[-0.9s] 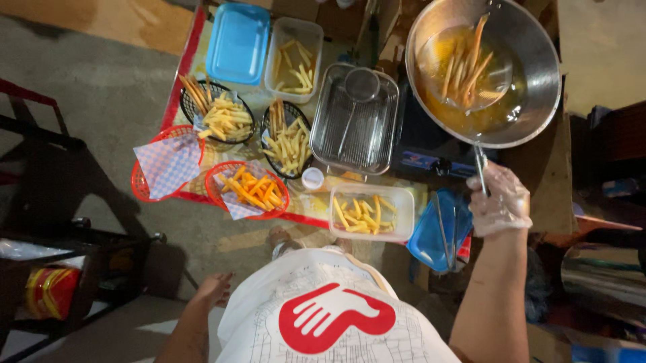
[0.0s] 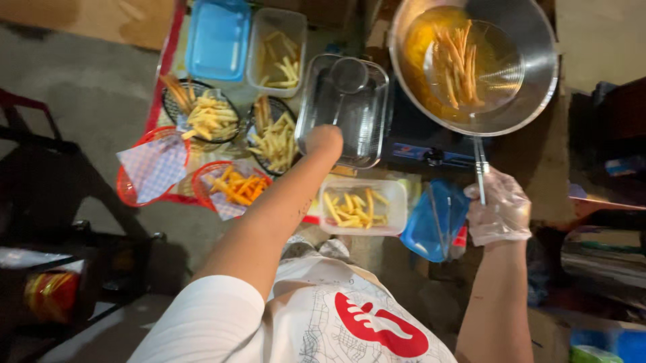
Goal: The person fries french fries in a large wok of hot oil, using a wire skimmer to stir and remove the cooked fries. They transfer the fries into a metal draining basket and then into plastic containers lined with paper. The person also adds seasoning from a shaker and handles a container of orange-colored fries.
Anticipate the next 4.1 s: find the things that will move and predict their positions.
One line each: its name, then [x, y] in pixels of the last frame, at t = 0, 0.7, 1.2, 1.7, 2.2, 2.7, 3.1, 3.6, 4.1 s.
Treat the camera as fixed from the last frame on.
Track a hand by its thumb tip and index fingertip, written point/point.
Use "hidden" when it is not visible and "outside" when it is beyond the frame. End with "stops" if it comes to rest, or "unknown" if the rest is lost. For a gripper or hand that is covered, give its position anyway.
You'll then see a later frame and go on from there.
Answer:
large wire skimmer: [473, 69] [463, 73] [459, 73] [461, 72] [373, 97] [357, 109] [345, 111] [336, 109] [336, 109]
small mesh strainer with black handle: [348, 77] [346, 96] [334, 119] [331, 121] [318, 137] [312, 133] [313, 138] [308, 132] [308, 132]
bunch of long fried sticks: [456, 67] [451, 69] [448, 70] [451, 66] [371, 97] [347, 119] [341, 113] stops
clear plastic container of fries: [363, 207] [363, 207] [363, 207] [363, 207] [363, 207] [363, 207] [363, 207] [363, 207] [407, 242]
left hand: [333, 136]/[332, 138] [314, 141]/[307, 139] [302, 165]/[297, 152] [302, 166]/[295, 153] [296, 156]/[286, 146] [295, 157]/[285, 148] [295, 167]/[286, 157] [271, 194]/[270, 194] [358, 253]/[355, 243]
right hand: [487, 175]/[480, 168] [494, 181]/[486, 175] [485, 182]/[479, 177] [480, 184]/[474, 176] [415, 205]/[406, 199] [384, 222]/[388, 188] [355, 200]/[360, 175] [418, 208]/[420, 213] [439, 246]/[440, 236]

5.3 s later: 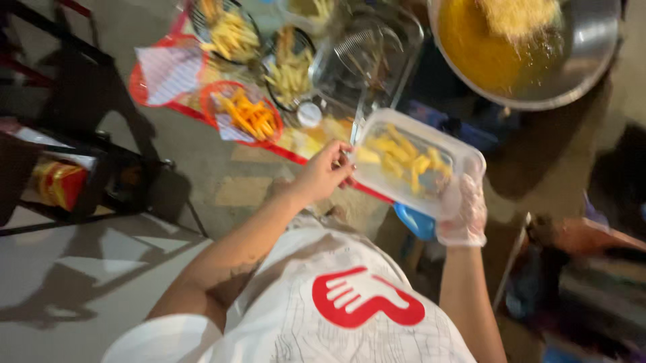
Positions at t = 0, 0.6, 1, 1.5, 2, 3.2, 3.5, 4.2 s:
clear plastic container of fries: [416, 163] outside outside outside stops
pale seasoning shaker with blue lid: hidden hidden outside outside hidden outside [221, 19] outside
left hand: [353, 166]/[353, 152] [168, 61]/[175, 76] [146, 18]/[152, 8] [153, 30]/[160, 26] [170, 19]/[176, 3] outside outside/[254, 16] outside
right hand: [468, 180]/[469, 155] outside outside outside unknown

